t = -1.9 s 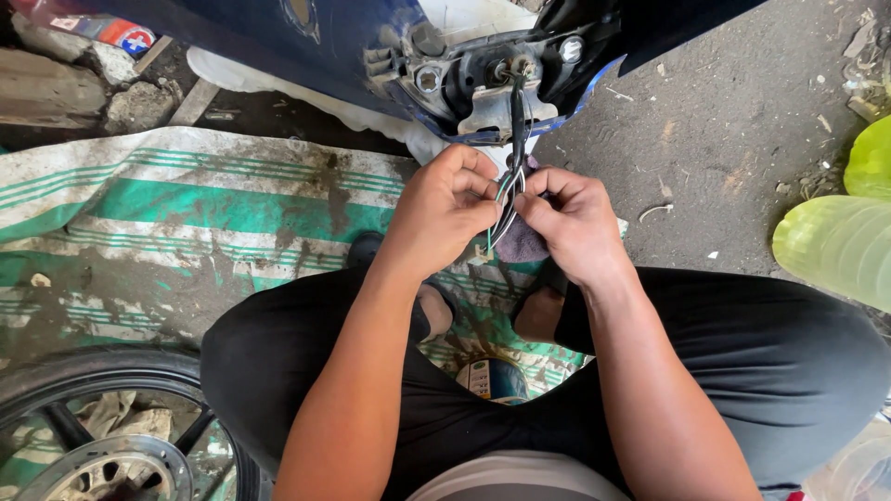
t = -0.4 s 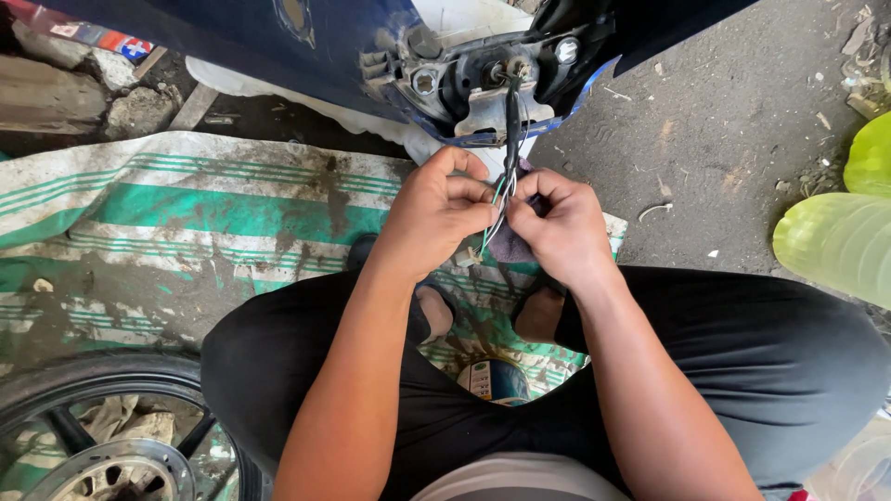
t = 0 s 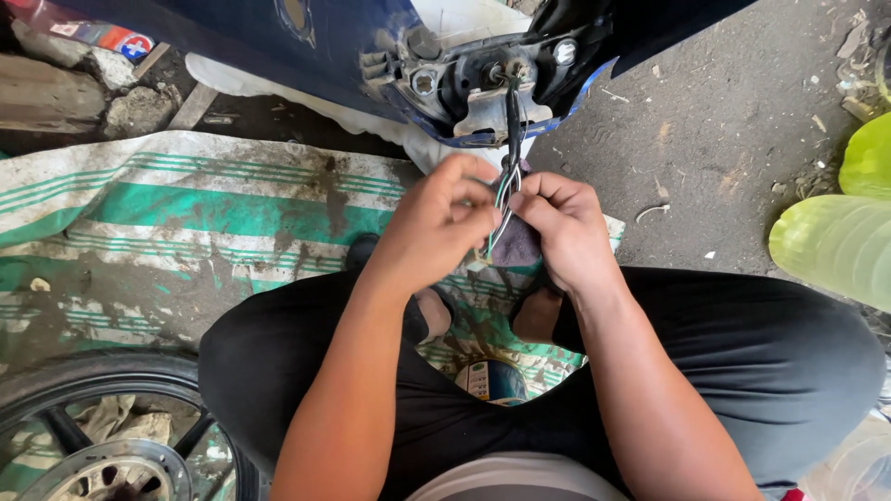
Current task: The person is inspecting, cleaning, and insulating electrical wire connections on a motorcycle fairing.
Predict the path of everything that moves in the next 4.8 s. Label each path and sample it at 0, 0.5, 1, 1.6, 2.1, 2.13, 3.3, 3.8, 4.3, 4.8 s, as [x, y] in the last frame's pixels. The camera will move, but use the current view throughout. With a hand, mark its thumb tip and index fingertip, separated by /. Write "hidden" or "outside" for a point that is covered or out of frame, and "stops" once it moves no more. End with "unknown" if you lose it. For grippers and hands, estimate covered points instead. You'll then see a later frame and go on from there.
wire harness with white connector: [498, 216] [527, 200] [533, 156] [537, 181] [530, 191] [531, 192] [533, 196] [533, 198] [529, 195] [523, 188]
purple rag: [517, 245] [556, 176] [585, 219] [576, 181] [569, 173] [570, 173] [568, 179] stops
left hand: [494, 220]/[493, 186] [517, 237]/[539, 182] [557, 168]/[546, 126] [540, 173]/[544, 160] [530, 188]/[534, 172] [530, 188]/[534, 172] [533, 186]/[525, 184] [531, 190]/[527, 185] [530, 189]/[526, 181] [538, 186]/[523, 172]
right hand: [516, 200]/[514, 208] [536, 202]/[556, 130] [529, 214]/[537, 117] [530, 217]/[550, 162] [525, 226]/[548, 187] [524, 226]/[547, 188] [526, 230]/[543, 191] [527, 230]/[544, 193] [528, 228]/[544, 190] [528, 228]/[542, 185]

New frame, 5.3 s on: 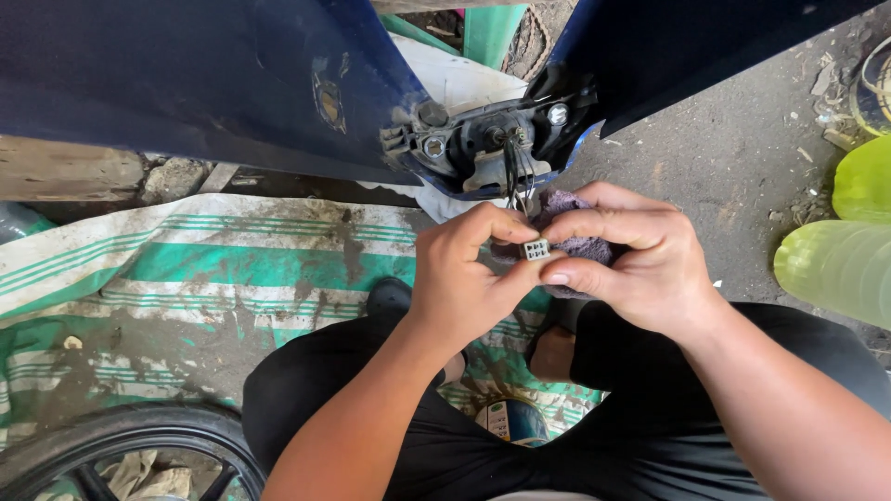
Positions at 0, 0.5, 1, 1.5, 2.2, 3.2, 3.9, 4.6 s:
wire harness with white connector: [536, 248] [536, 253] [535, 256] [535, 256] [535, 257] [485, 199] [499, 180] [503, 187]
purple rag: [574, 245] [574, 244] [574, 245] [574, 244] [574, 246] [527, 235] stops
left hand: [554, 244]/[527, 242] [547, 240]/[533, 243] [547, 238]/[532, 245] [548, 238]/[534, 245] [543, 240]/[533, 250] [482, 151]/[475, 189] [486, 132]/[493, 186] [484, 139]/[516, 180]
right hand: [544, 279]/[546, 243] [546, 279]/[546, 246] [544, 279]/[544, 248] [542, 278]/[546, 248] [545, 278]/[544, 250] [499, 234]/[497, 202] [515, 201]/[502, 186] [527, 206]/[515, 200]

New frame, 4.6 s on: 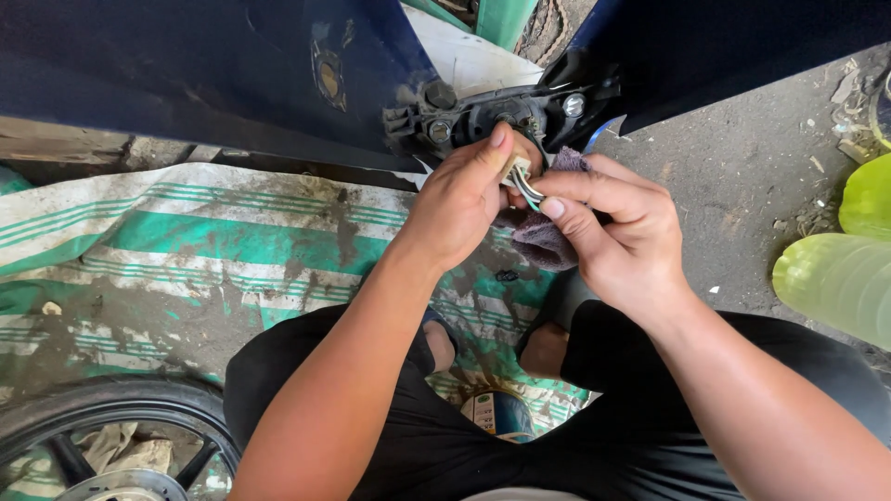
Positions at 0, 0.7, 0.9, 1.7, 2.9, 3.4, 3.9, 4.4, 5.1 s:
wire harness with white connector: [519, 177] [523, 173] [523, 173] [520, 175] [529, 160] [538, 172] [539, 166] [537, 156] [535, 158]
purple rag: [546, 234] [544, 230] [544, 230] [550, 237] [552, 230] [568, 205] [563, 208] [551, 222] [550, 218]
left hand: [502, 125]/[532, 170] [505, 124]/[533, 161] [501, 126]/[530, 161] [500, 129]/[533, 161] [494, 128]/[527, 127] [538, 164]/[546, 134] [531, 155]/[555, 126] [526, 159]/[548, 122] [523, 162]/[547, 121]
right hand: [543, 198]/[532, 191] [545, 194]/[532, 169] [545, 192]/[527, 169] [546, 195]/[528, 189] [559, 184]/[542, 175] [526, 211]/[551, 159] [537, 190]/[544, 168] stops

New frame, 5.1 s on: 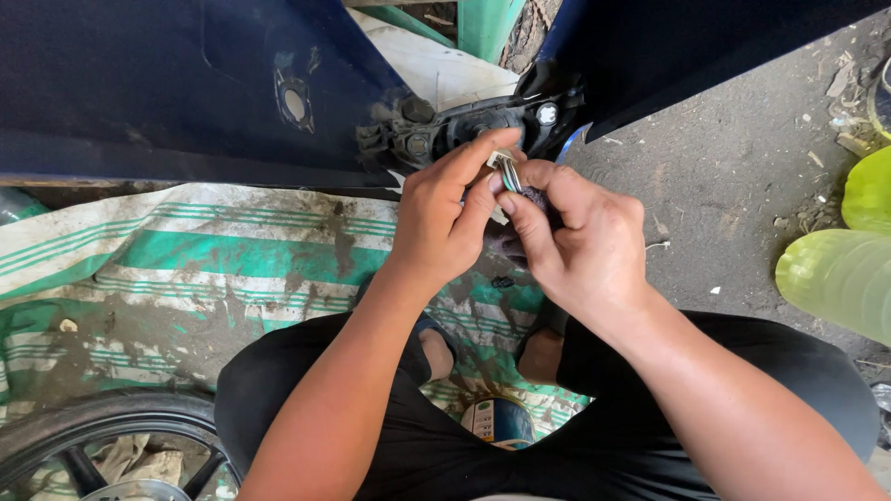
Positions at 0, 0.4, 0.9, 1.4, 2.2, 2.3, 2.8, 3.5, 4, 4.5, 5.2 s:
wire harness with white connector: [505, 168] [510, 169] [508, 169] [499, 175] [473, 201] [476, 200] [485, 188] stops
purple rag: [522, 227] [522, 229] [519, 231] [533, 214] [499, 241] [498, 240] [503, 240] [506, 241] [533, 198] stops
left hand: [494, 173]/[515, 132] [498, 173]/[519, 132] [499, 173]/[520, 132] [494, 174]/[506, 137] [460, 207]/[472, 183] [469, 203]/[475, 177] [480, 195]/[478, 166] stops
right hand: [508, 194]/[513, 178] [508, 194]/[513, 179] [514, 194]/[513, 180] [500, 211]/[511, 180] [493, 214]/[486, 203] [495, 212]/[487, 199] [498, 204]/[492, 191] [495, 206]/[490, 197] stops

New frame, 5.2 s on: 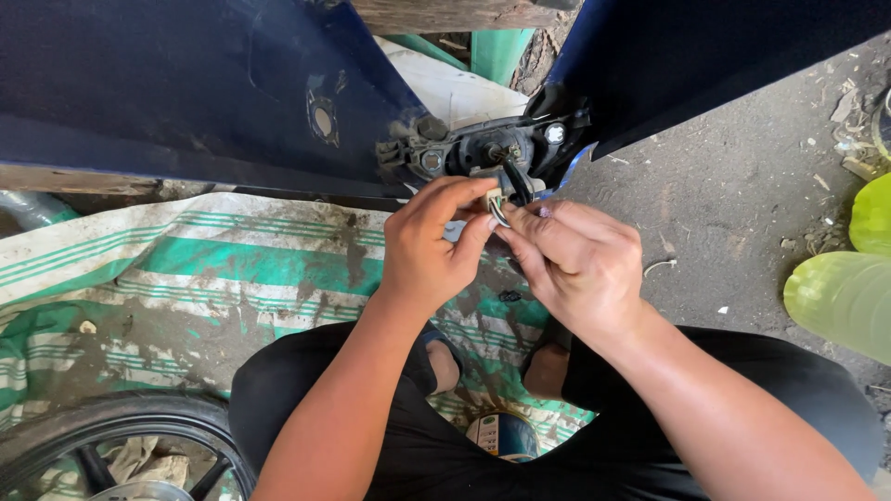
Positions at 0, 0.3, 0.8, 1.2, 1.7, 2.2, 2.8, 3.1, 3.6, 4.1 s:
wire harness with white connector: [496, 203] [497, 204] [529, 269] [537, 271] [535, 265] [532, 263] [533, 260] [533, 264] stops
purple rag: [543, 212] [547, 207] [554, 245] [544, 246] [545, 245] [543, 245] [545, 247] stops
left hand: [493, 207]/[494, 181] [490, 206]/[486, 169] [531, 263]/[531, 234] [534, 262]/[538, 240] [535, 259]/[534, 234] [531, 256]/[532, 237] [526, 248]/[532, 235] [524, 250]/[533, 244] [528, 251]/[540, 249] [531, 252]/[540, 249]
right hand: [506, 220]/[502, 212] [506, 223]/[504, 215] [506, 235]/[506, 231] [503, 229]/[501, 226] [502, 230]/[498, 227] stops

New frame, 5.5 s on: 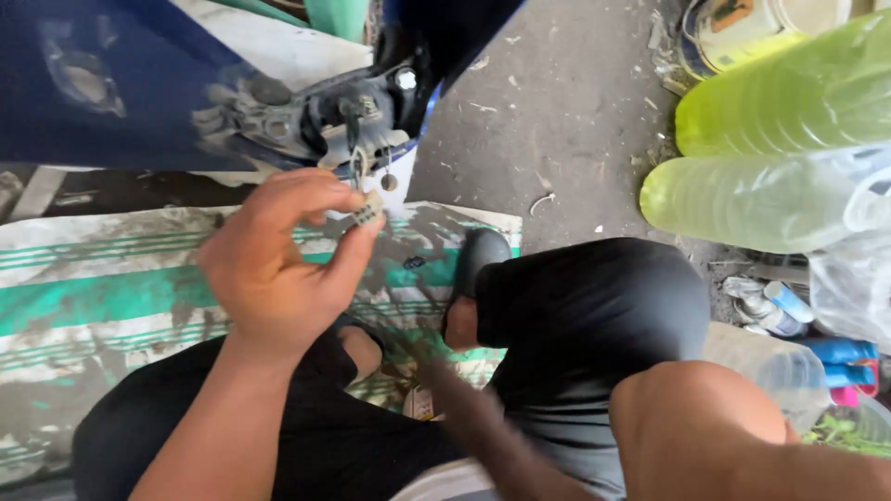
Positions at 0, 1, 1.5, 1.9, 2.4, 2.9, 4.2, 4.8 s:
wire harness with white connector: [366, 206] [371, 211] [374, 223] [332, 188] [353, 201] [328, 181] [390, 247] [392, 250]
purple rag: [480, 424] [506, 424] [472, 336] [433, 235] [409, 283] [399, 233] [427, 246] [449, 288]
left hand: [375, 215]/[342, 190] [377, 225]/[352, 204] [378, 232]/[354, 210] [328, 204]/[324, 170] [326, 181]/[335, 165] [280, 158]/[305, 146] [391, 269]/[382, 244] [396, 265]/[403, 248]
right hand: [466, 308]/[477, 316] [453, 451]/[463, 452] unknown

